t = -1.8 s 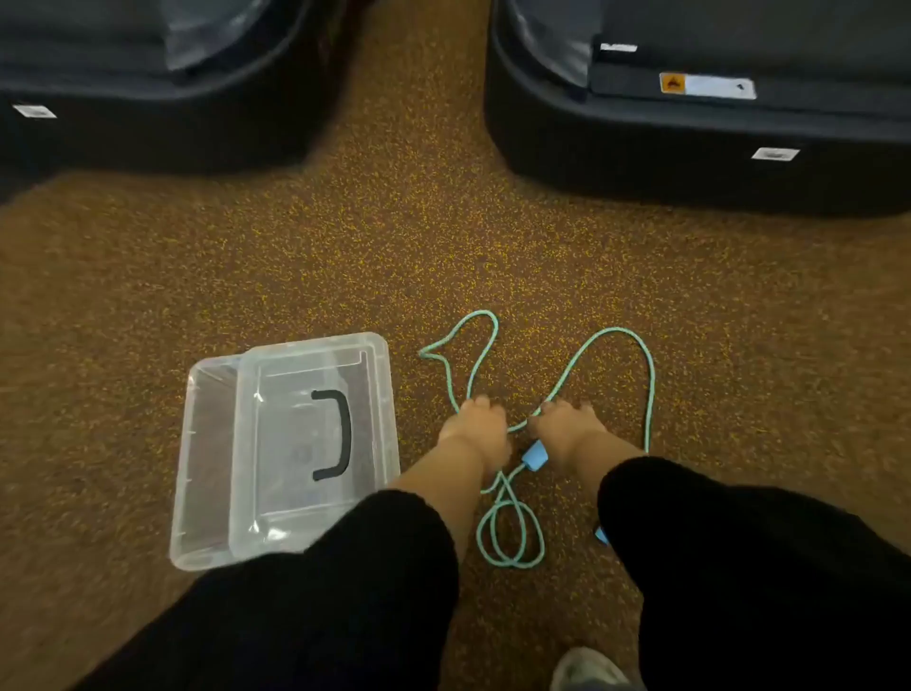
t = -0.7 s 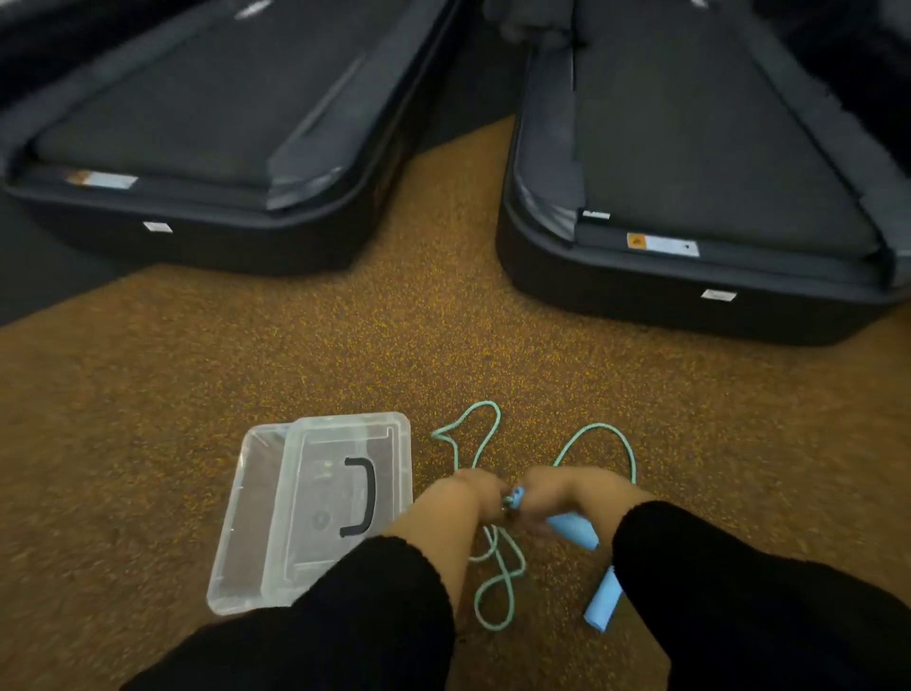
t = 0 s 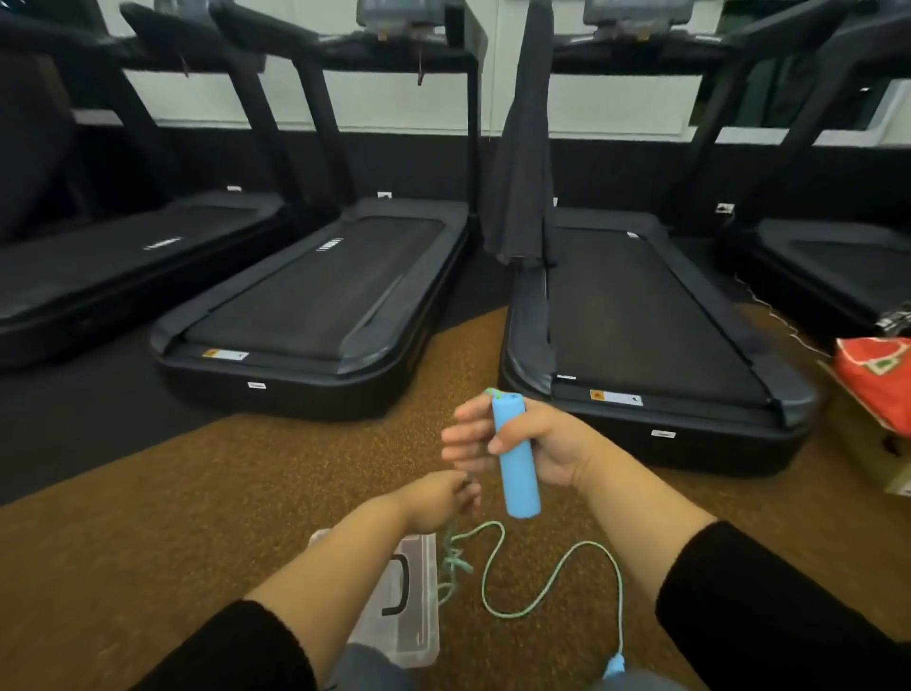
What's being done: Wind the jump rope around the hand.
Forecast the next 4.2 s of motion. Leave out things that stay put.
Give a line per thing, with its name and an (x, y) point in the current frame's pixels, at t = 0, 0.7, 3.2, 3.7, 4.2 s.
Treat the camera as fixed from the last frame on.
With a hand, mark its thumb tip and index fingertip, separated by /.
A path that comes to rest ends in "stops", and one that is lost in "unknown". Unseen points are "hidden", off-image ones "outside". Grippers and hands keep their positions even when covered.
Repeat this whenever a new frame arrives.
green jump rope with blue handles: (510, 449) (502, 376) (477, 354) (469, 378) (472, 413)
left hand: (480, 486)/(481, 505) (502, 436)/(497, 419) unknown
right hand: (492, 459)/(456, 424) (463, 363)/(468, 290) (455, 342)/(410, 299) (450, 389)/(396, 356) (471, 436)/(458, 415)

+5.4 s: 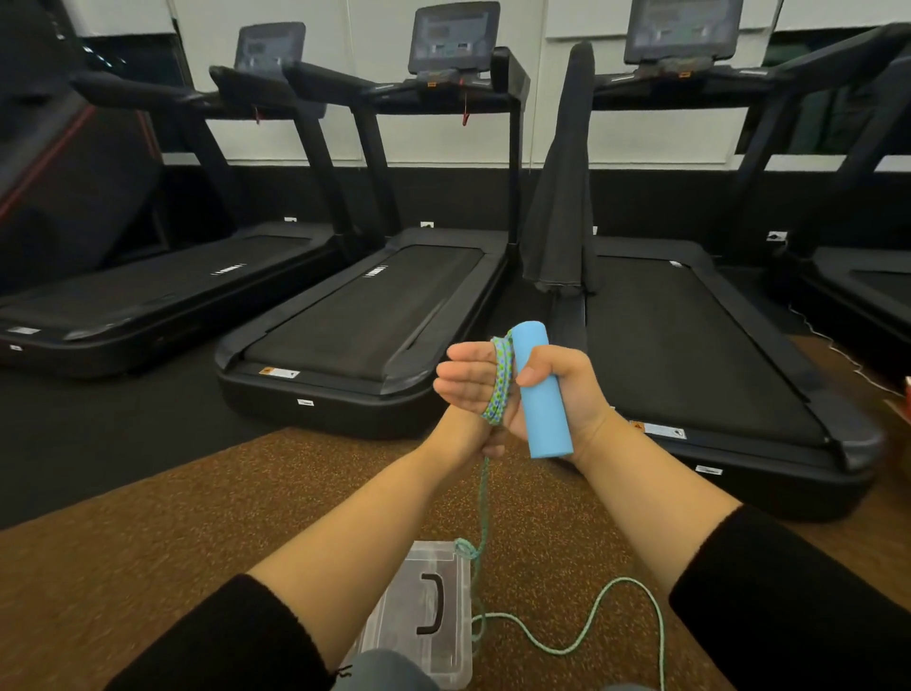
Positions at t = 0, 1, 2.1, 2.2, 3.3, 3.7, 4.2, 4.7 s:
green jump rope with blue handles: (504, 388) (527, 406) (518, 463) (523, 463) (534, 398) (536, 391) (530, 407) (517, 453)
left hand: (501, 401)/(500, 412) (522, 420)/(497, 453) (536, 380)/(509, 406) (538, 376)/(513, 406) (522, 457)/(519, 491) (508, 469)/(499, 498) (502, 460)/(488, 487) (513, 463)/(492, 468)
right hand: (510, 377)/(437, 351) (527, 415)/(471, 383) (503, 490)/(465, 451) (510, 481)/(457, 436) (530, 407)/(470, 358) (533, 391)/(483, 347) (529, 411)/(478, 373) (525, 477)/(487, 446)

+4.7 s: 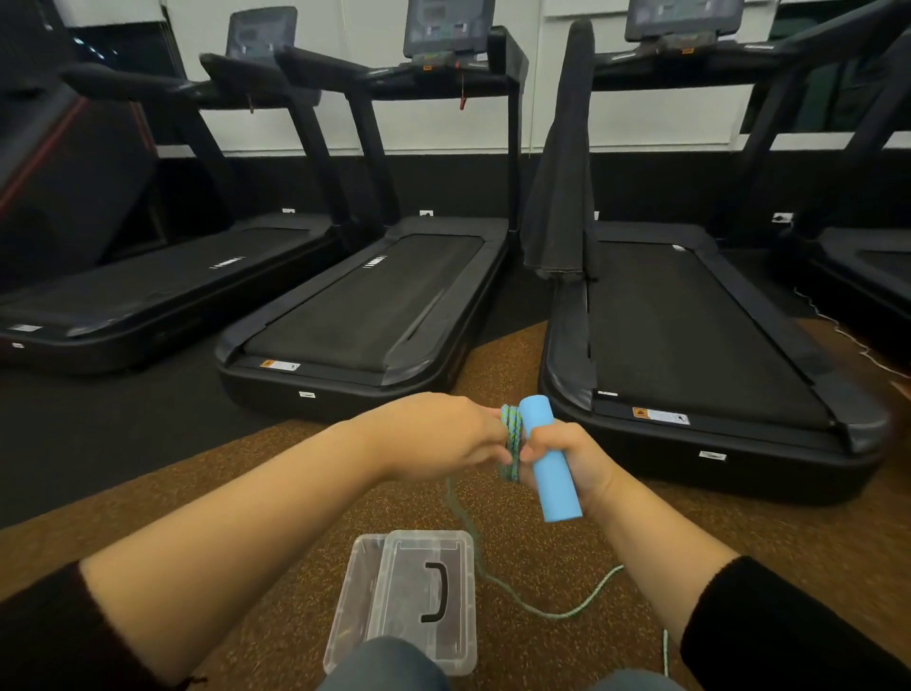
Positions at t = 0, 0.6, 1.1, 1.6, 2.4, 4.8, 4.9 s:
green jump rope with blue handles: (515, 443) (496, 503) (516, 483) (513, 408) (504, 393) (533, 433) (526, 422)
left hand: (511, 453)/(491, 459) (525, 466)/(493, 443) (507, 395)/(466, 405) (488, 422)/(514, 421) (515, 438)/(524, 467) (537, 421)/(526, 440) (501, 421)/(504, 444)
right hand: (523, 467)/(484, 436) (501, 506)/(434, 454) (516, 496)/(435, 438) (508, 408)/(437, 365) (513, 374)/(440, 357) unknown

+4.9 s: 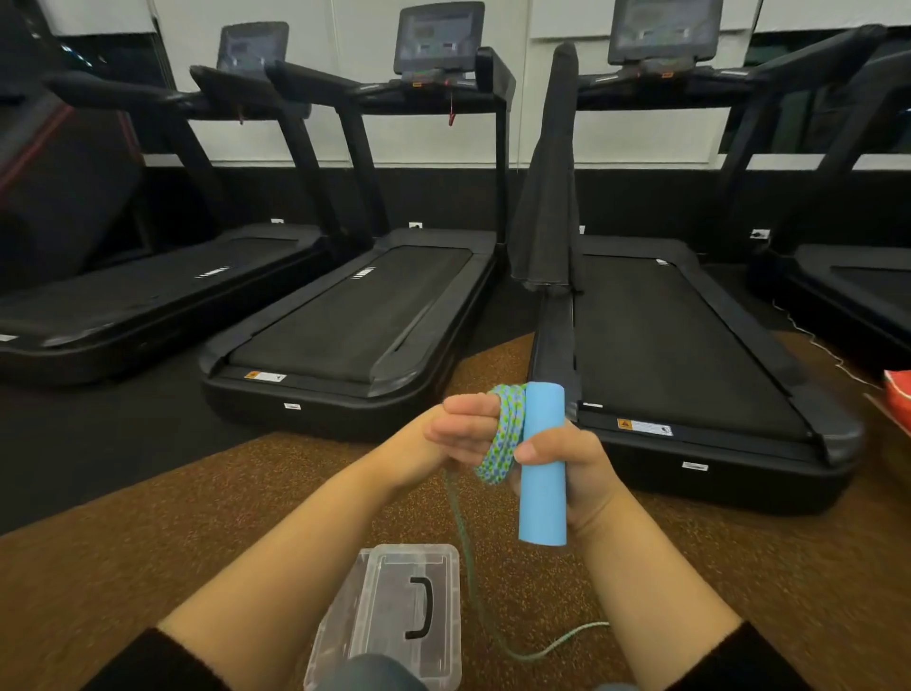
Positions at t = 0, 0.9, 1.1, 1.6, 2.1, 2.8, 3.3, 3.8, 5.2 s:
green jump rope with blue handles: (507, 435) (507, 422) (505, 425) (507, 444) (490, 492) (494, 499) (506, 416) (508, 394) (471, 515)
left hand: (483, 434)/(486, 457) (491, 471)/(491, 490) (490, 472)/(487, 485) (493, 464)/(483, 471) (502, 441)/(482, 455) (510, 414)/(482, 447) (483, 419)/(477, 447) (474, 456)/(465, 495) (477, 409)/(430, 436)
right hand: (492, 444)/(434, 396) (509, 408)/(460, 371) (506, 415)/(456, 377) (505, 455)/(458, 412) (495, 513)/(442, 477) (484, 486)/(407, 470) (504, 399)/(426, 372) (522, 364)/(456, 337) (487, 526)/(427, 509)

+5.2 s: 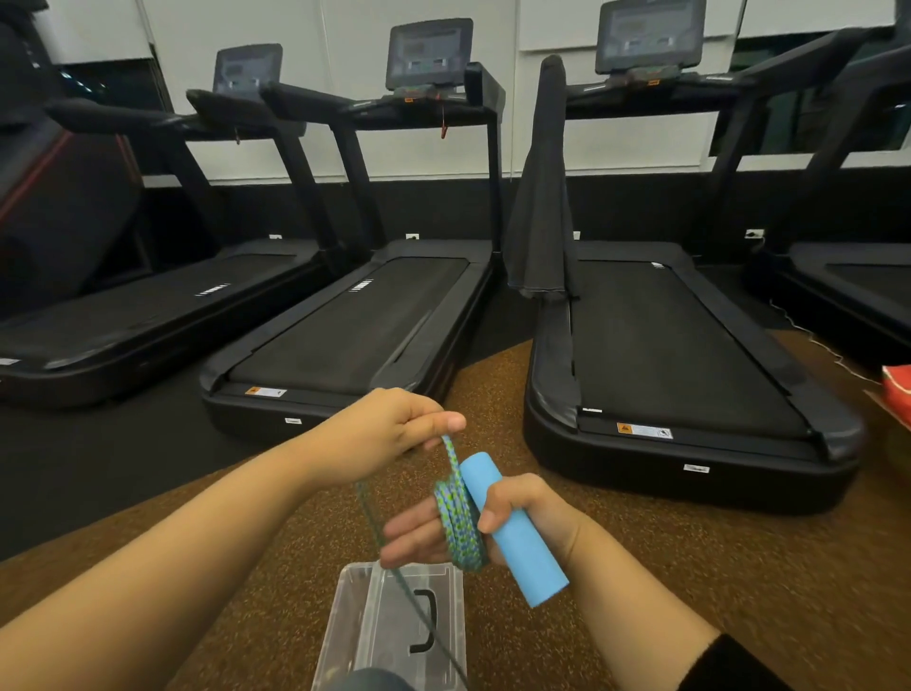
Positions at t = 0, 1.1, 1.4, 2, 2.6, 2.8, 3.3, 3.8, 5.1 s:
green jump rope with blue handles: (464, 524) (505, 439) (517, 413) (506, 424) (476, 488) (484, 491) (504, 500) (526, 456) (515, 427)
left hand: (467, 419)/(422, 447) (481, 438)/(494, 461) (491, 440)/(491, 487) (501, 468)/(493, 501) (479, 492)/(459, 501) (488, 493)/(461, 498) (501, 451)/(470, 475) (512, 391)/(492, 426) (482, 429)/(497, 425)
right hand: (480, 534)/(420, 520) (508, 447)/(431, 396) (524, 398)/(442, 359) (506, 426)/(442, 386) (504, 515)/(457, 500) (506, 516)/(461, 498) (518, 522)/(453, 491) (537, 466)/(466, 441) (521, 406)/(457, 390)

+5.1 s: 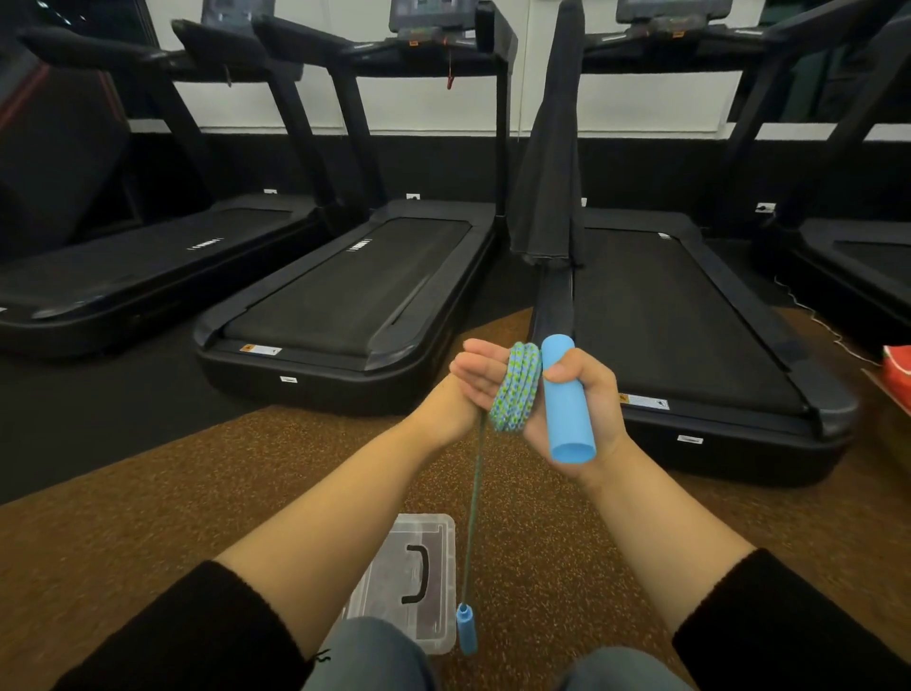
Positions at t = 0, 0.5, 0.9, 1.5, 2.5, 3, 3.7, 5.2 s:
green jump rope with blue handles: (520, 388) (502, 386) (505, 384) (514, 401) (522, 425) (534, 416) (523, 441) (521, 450)
left hand: (484, 390)/(499, 387) (482, 412)/(508, 397) (491, 418)/(491, 445) (506, 429)/(493, 451) (510, 458)/(495, 476) (523, 479)/(509, 496) (504, 481)/(491, 498) (509, 384)/(491, 428)
right hand: (530, 364)/(462, 345) (496, 375)/(447, 351) (502, 371)/(450, 352) (516, 400)/(468, 374) (530, 417)/(477, 393) (553, 394)/(493, 379) (535, 419)/(471, 397) (528, 464)/(459, 435)

